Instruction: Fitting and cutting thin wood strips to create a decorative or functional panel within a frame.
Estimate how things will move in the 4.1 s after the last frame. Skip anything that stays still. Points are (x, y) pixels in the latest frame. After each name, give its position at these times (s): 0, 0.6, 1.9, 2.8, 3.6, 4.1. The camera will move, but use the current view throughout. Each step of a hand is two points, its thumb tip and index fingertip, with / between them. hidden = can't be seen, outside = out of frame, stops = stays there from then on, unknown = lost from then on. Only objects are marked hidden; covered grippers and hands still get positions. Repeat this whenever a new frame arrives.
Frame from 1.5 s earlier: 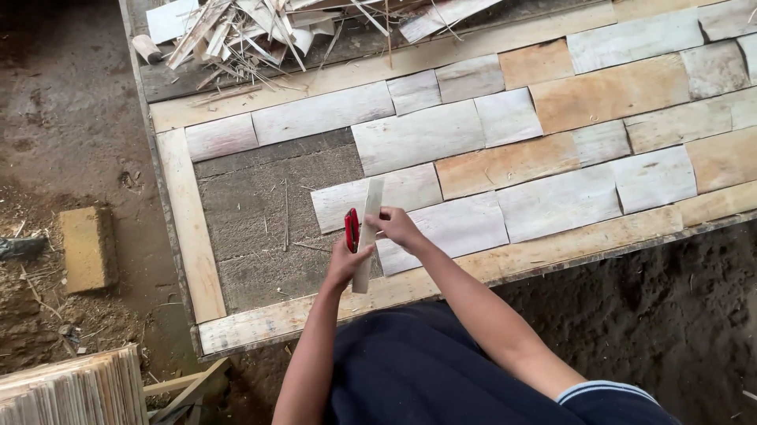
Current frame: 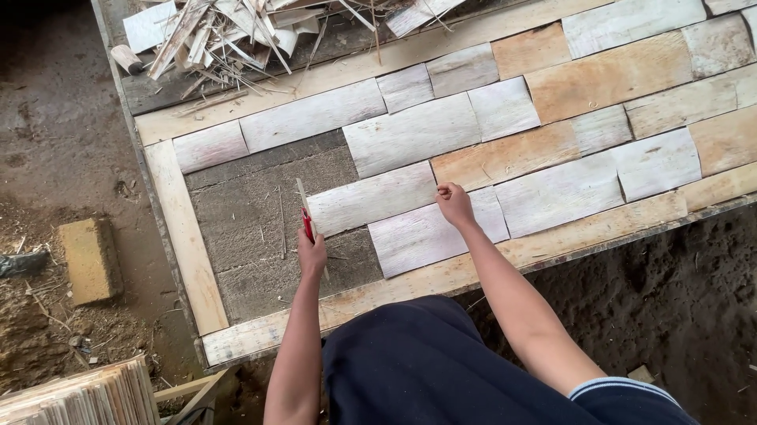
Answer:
red utility knife: (307, 227) (306, 224) (268, 243) (242, 311) (187, 325) (179, 317)
long narrow pale wood strip: (311, 227) (310, 224) (275, 244) (248, 311) (190, 317) (177, 305)
short thin wood splinter: (314, 256) (314, 256) (314, 256) (292, 261) (253, 229) (251, 228)
long thin wood splinter: (282, 223) (282, 223) (282, 223) (282, 223) (282, 223) (270, 208)
left hand: (321, 237)/(316, 234) (320, 235)/(316, 233) (289, 251)/(280, 239) (260, 314)/(257, 312) (198, 331)/(194, 319) (191, 322)/(191, 320)
right hand: (436, 197)/(437, 189) (437, 197)/(438, 188) (504, 171)/(507, 169) (318, 259)/(315, 255) (273, 232)/(283, 232) (276, 236)/(278, 237)

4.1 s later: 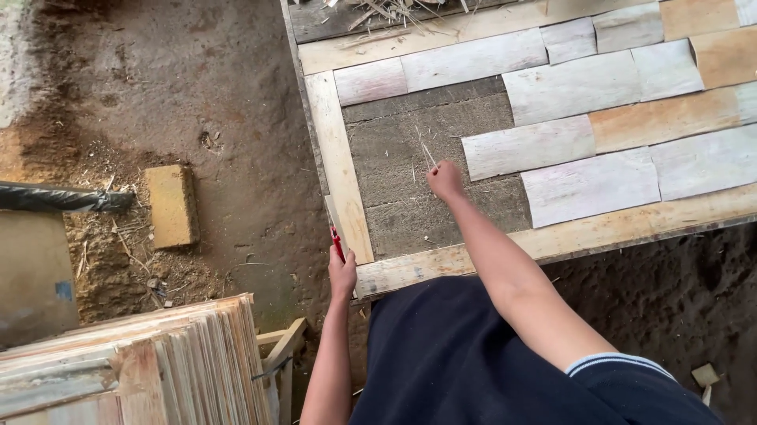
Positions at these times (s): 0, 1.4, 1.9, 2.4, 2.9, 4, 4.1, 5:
red utility knife: (337, 244) (340, 240) (344, 250) (345, 248) (350, 245) (338, 231) (336, 225) (335, 223)
long narrow pale wood strip: (336, 233) (342, 234) (347, 242) (348, 241) (353, 238) (336, 216) (332, 208) (336, 206)
short thin wood splinter: (429, 158) (410, 166) (409, 164) (400, 168) (405, 181) hidden hidden hidden
long thin wood splinter: (422, 149) hidden hidden hidden (415, 165) hidden hidden hidden
left hand: (349, 250)/(347, 249) (351, 248)/(348, 246) (356, 255)/(352, 253) (357, 253)/(354, 253) (363, 252)/(358, 247) (347, 236)/(341, 237) (344, 232)/(334, 233) (342, 228)/(330, 228)
right hand: (431, 175)/(431, 178) (410, 190)/(414, 186) (409, 184)/(415, 188) (406, 186)/(410, 188) (409, 202)/(411, 203) (422, 216)/(420, 214) (424, 214)/(423, 214) (429, 210)/(436, 206)

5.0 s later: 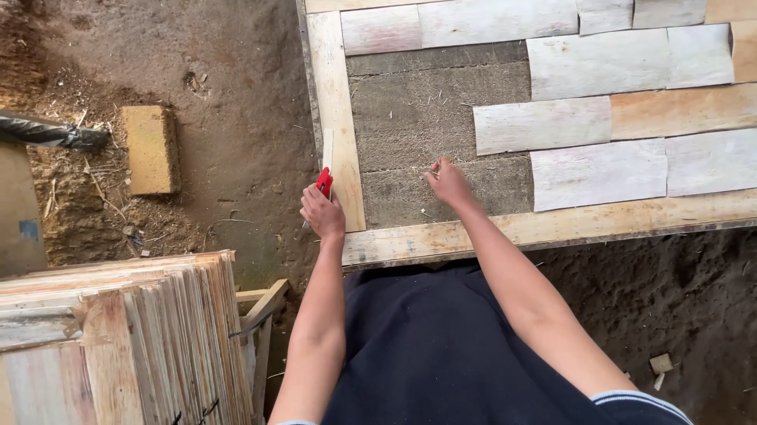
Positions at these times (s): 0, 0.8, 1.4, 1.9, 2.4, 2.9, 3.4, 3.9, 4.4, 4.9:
long thin wood splinter: hidden (476, 77) (474, 53) hidden hidden hidden hidden hidden hidden hidden
right hand: (425, 179)/(431, 176) (470, 101)/(477, 103) (471, 68)/(470, 83) outside (393, 121)/(398, 117) (426, 95)/(426, 95) (445, 96)/(447, 94) (442, 34)/(454, 20) (431, 109)/(432, 109) (432, 119)/(429, 114)

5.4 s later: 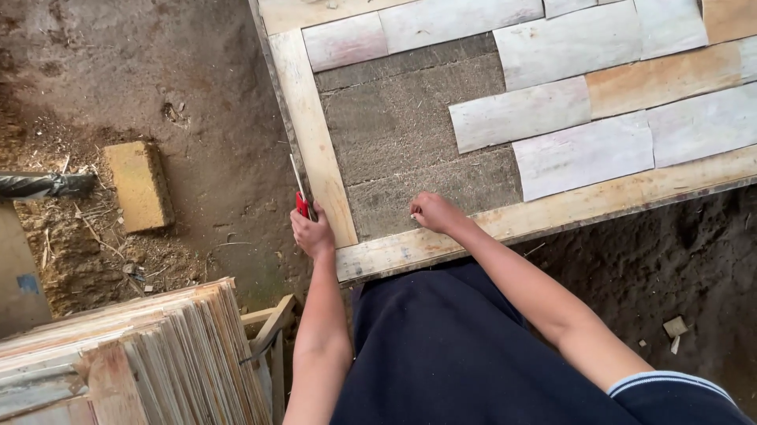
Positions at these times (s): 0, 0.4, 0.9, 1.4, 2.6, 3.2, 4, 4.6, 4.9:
red utility knife: (303, 205) (302, 207) (302, 205) (300, 205) (294, 212) (566, 184) outside outside outside
long narrow pale wood strip: (299, 185) (299, 186) (299, 182) (297, 182) (291, 189) (578, 187) outside outside outside
left hand: (315, 203)/(302, 212) (315, 204)/(302, 213) (316, 204)/(302, 212) (315, 204)/(302, 213) (303, 210)/(292, 218) (584, 197)/(569, 195) outside outside outside
right hand: (414, 216)/(415, 215) (412, 221)/(413, 218) (447, 214)/(445, 209) (463, 233)/(464, 230) (487, 162)/(484, 153) (639, 257)/(628, 270) outside outside outside

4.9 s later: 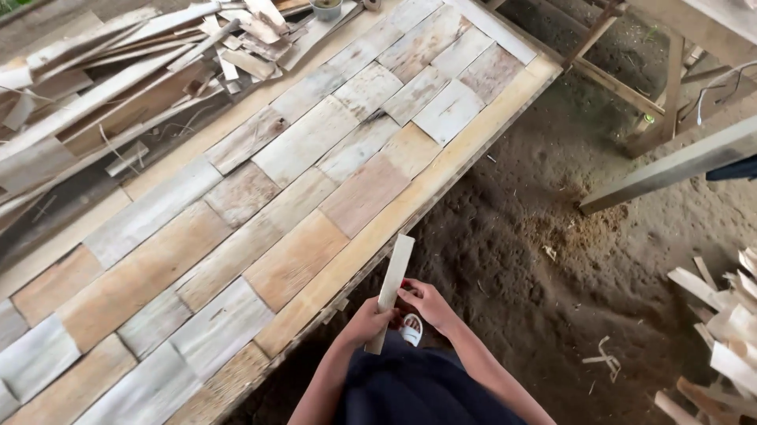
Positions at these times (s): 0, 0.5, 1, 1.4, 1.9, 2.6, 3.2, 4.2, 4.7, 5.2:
red utility knife: (402, 294) (454, 209) (481, 148) (474, 104) (463, 105) (462, 107) (463, 109) (445, 100) stops
long narrow pale wood strip: (390, 290) (434, 200) (387, 171) (380, 160) (380, 159) (378, 159) (372, 185) (374, 186) (391, 157) (391, 152)
left hand: (401, 310)/(401, 315) (447, 207)/(448, 220) (403, 183)/(400, 183) (400, 169)/(391, 175) (399, 168)/(391, 173) (397, 170)/(397, 171) (398, 192)/(393, 197) (398, 195)/(395, 199) (411, 168)/(405, 175) (412, 165)/(407, 172)
right hand: (396, 287)/(393, 282) (458, 187)/(457, 193) (466, 134)/(467, 137) (455, 96)/(456, 99) (445, 103)/(446, 106) (445, 104)/(447, 111) (445, 110)/(447, 114) (449, 105)/(445, 104) (449, 121)/(453, 112) (451, 120)/(455, 114)

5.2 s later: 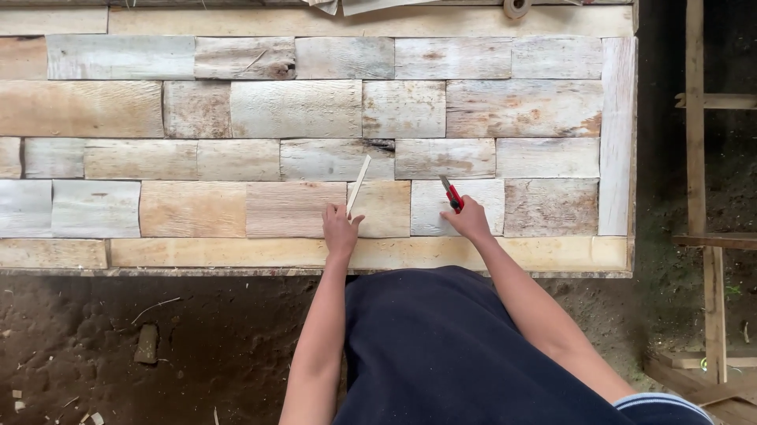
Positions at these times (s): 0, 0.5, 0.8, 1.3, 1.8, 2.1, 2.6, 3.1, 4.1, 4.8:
red utility knife: (452, 195) (486, 170) (493, 158) (519, 166) (514, 184) (517, 186) (519, 189) (523, 191) (515, 180) (520, 192)
long narrow pale wood strip: (356, 189) (415, 181) (442, 196) (410, 160) (397, 155) (397, 154) (396, 156) (390, 154) (372, 161) (400, 171)
left hand: (363, 219)/(348, 222) (396, 197)/(398, 191) (413, 210)/(416, 197) (407, 184)/(399, 184) (402, 182)/(393, 181) (401, 182)/(393, 182) (400, 184)/(393, 184) (399, 182)/(393, 182) (401, 191)/(385, 190) (413, 205)/(408, 202)
right hand: (439, 215)/(454, 212) (480, 177)/(482, 175) (484, 165)/(489, 164) (507, 180)/(509, 187) (501, 195)/(503, 193) (503, 192)/(504, 192) (506, 195)/(504, 195) (512, 196)/(512, 197) (497, 183)/(501, 182) (506, 193)/(509, 194)

